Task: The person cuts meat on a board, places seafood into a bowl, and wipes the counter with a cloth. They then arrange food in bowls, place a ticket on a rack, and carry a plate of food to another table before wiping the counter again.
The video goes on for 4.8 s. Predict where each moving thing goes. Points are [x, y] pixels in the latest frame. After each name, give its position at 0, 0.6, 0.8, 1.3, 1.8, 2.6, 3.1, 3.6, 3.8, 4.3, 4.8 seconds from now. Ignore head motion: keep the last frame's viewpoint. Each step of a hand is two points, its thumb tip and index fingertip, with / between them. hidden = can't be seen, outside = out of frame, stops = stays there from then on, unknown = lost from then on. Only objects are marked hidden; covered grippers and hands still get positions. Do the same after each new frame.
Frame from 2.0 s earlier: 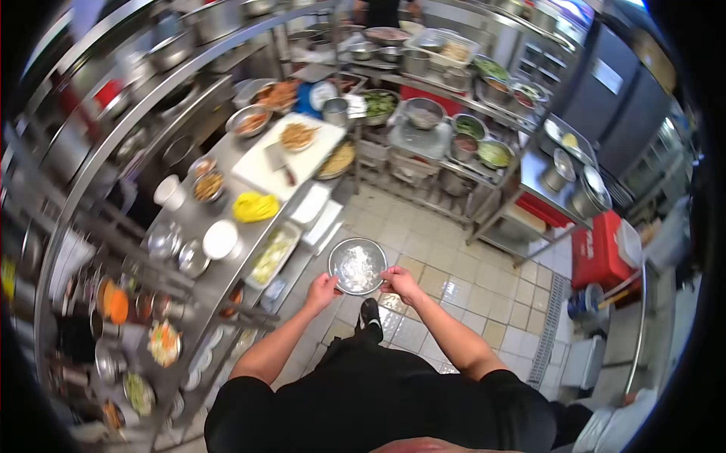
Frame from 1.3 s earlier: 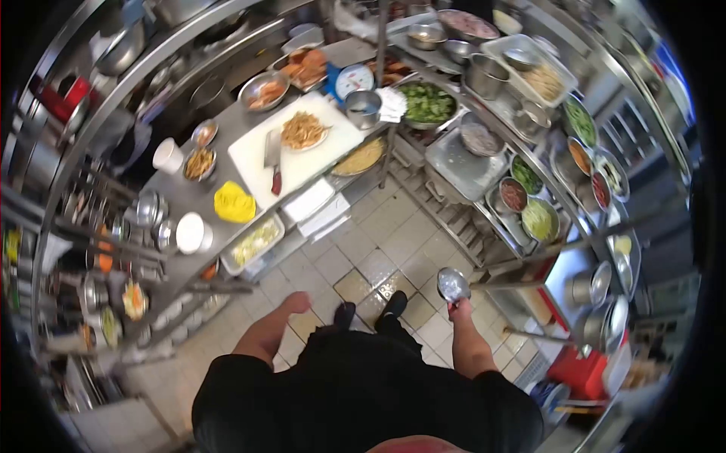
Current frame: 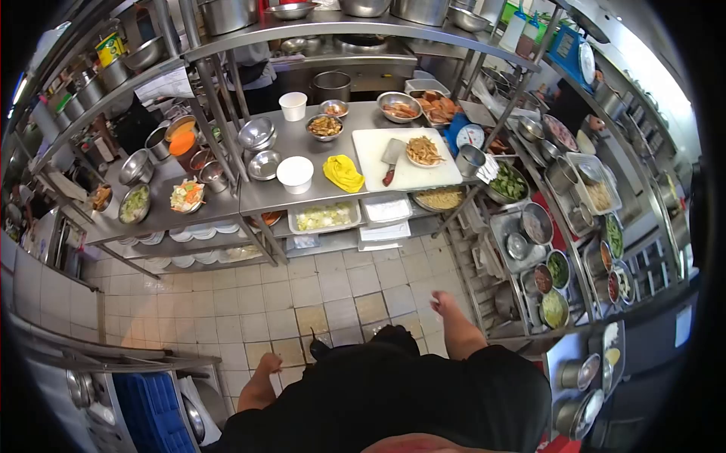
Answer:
white dish of fried strips: [423, 151] [423, 151] [423, 151] [423, 154] [340, 161] [67, 236] [49, 234] [39, 222] [35, 222] [33, 226] [33, 233]
left hand: [282, 364]/[282, 362] [235, 332]/[238, 332] [258, 337]/[259, 336] [248, 350]/[247, 352] [198, 348]/[199, 352] [119, 328]/[121, 329] [84, 319]/[86, 319] [67, 315]/[68, 315] [66, 314]/[67, 314] [59, 292]/[60, 291] [58, 268]/[60, 269]
right hand: [434, 293]/[434, 293] [438, 204]/[437, 208] [435, 174]/[434, 173] [436, 163]/[435, 170] [362, 164]/[363, 172] [77, 223]/[80, 223] [59, 228]/[61, 231] [48, 218]/[49, 220] [43, 220]/[45, 221] [41, 225]/[42, 226] [41, 233]/[41, 234]

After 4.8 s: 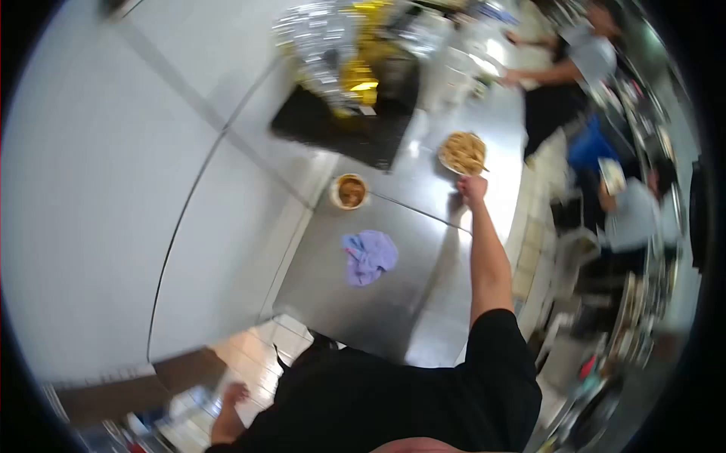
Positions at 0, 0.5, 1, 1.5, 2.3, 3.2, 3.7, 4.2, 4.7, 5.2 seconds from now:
white dish of fried strips: [463, 153] [438, 176] hidden hidden hidden hidden hidden hidden hidden hidden
purple cloth: [369, 256] [355, 267] hidden hidden hidden outside hidden hidden hidden hidden
left hand: [241, 383]/[245, 382] [260, 406]/[269, 413] outside/[251, 452] outside outside outside outside outside outside outside
right hand: [469, 174]/[465, 177] [348, 265]/[358, 252] [248, 359]/[255, 356] [146, 413]/[143, 410] outside outside outside outside outside outside

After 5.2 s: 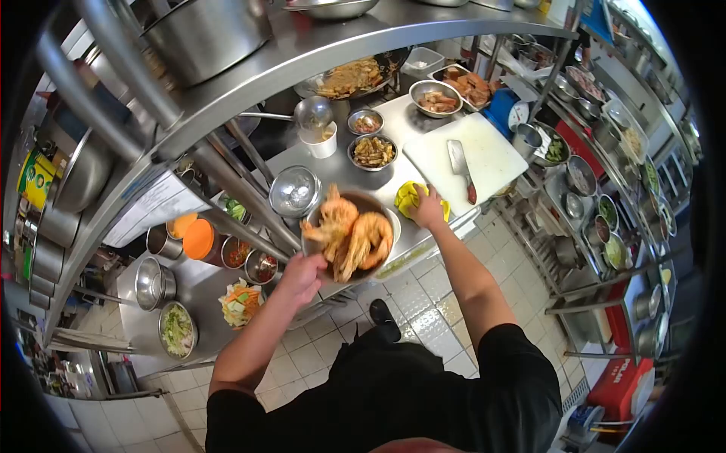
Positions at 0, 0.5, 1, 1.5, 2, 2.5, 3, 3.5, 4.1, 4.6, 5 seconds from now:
steel bowl of fried shrimp stacked on a white tub: [347, 236] [350, 172] [347, 170] [342, 164] stops
yellow cloth: [417, 200] [451, 176] stops
steel bowl of fried vegetable sticks: [372, 153] [372, 153] [389, 155] [411, 179] stops
small steel bowl of chopped seasonings: [364, 122] [364, 122] [364, 122] [364, 122] [369, 129] [389, 152] stops
left hand: [324, 262]/[328, 248] [345, 192]/[345, 187] [347, 186]/[345, 183] [345, 177]/[340, 177] [343, 173]/[341, 178] [364, 225]/[350, 227] [380, 334]/[385, 343] [275, 355]/[284, 351] [109, 248]/[111, 245] stops
right hand: [416, 209]/[420, 191] [440, 172]/[442, 161] [405, 160]/[410, 160] [403, 135]/[406, 136] [381, 130]/[381, 131] [404, 153]/[406, 151] [384, 141]/[373, 157] [385, 180]/[380, 185] [165, 218]/[178, 178] [157, 221]/[155, 185] [160, 222]/[157, 186]

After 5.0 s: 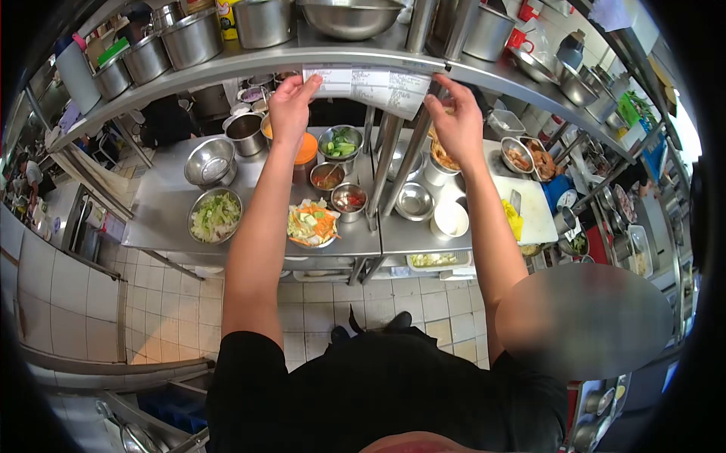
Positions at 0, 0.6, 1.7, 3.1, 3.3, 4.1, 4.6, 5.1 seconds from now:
left hand: [317, 77]/[316, 77] [284, 88]/[285, 80] [315, 313]/[318, 308] [336, 382]/[335, 381] [326, 383]/[325, 383] [319, 343]/[321, 343] [353, 341]/[352, 338] [395, 339]/[393, 334]
right hand: [432, 98]/[440, 79] [439, 104]/[445, 83] [437, 314]/[437, 312] [462, 378]/[460, 381] [467, 381]/[465, 384] [465, 332]/[464, 329] [459, 178]/[461, 170] [469, 182]/[470, 174]

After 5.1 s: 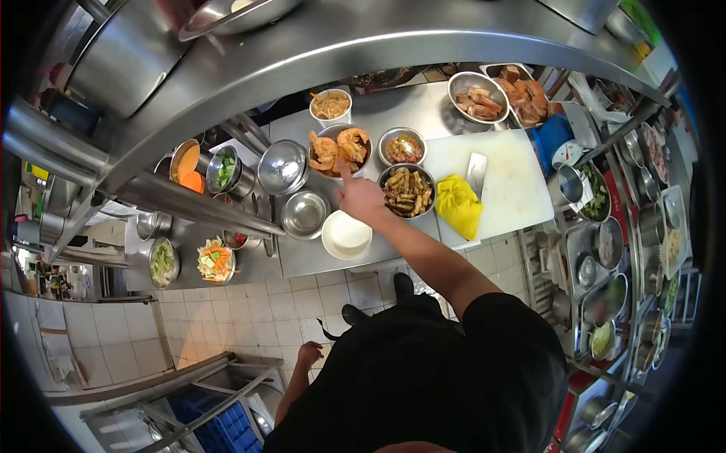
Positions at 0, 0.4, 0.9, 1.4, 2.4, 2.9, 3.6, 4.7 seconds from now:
left hand: [321, 354]/[320, 348] [294, 334]/[297, 330] [312, 349]/[312, 345] [320, 324]/[321, 318] [316, 329]/[318, 325] [310, 337]/[315, 335] [308, 346]/[311, 340] [316, 339]/[318, 334]
right hand: [342, 193]/[347, 177] [335, 209]/[341, 183] [463, 299]/[463, 301] [416, 269]/[418, 270] [436, 277]/[438, 277] [444, 289]/[447, 293] [430, 287]/[434, 291] [429, 288]/[433, 293]

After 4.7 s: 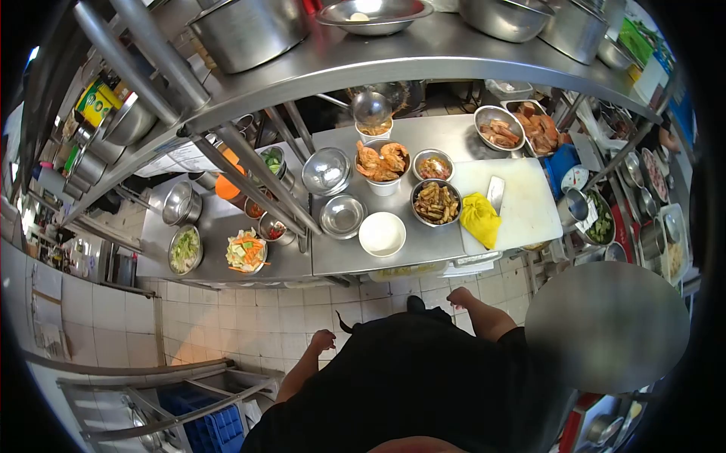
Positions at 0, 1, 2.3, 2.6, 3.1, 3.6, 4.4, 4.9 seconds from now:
left hand: [333, 343]/[335, 338] [334, 348]/[335, 338] [329, 349]/[331, 340] [333, 342]/[334, 337] [326, 336]/[329, 334] [331, 298]/[332, 302] [358, 133]/[358, 136] [353, 135]/[352, 139]
right hand: [448, 299]/[451, 304] [445, 302]/[448, 305] [445, 308]/[444, 307] [446, 310]/[446, 310] [441, 307]/[446, 310] [444, 302]/[437, 300] [391, 176]/[391, 180] [398, 170]/[397, 171]

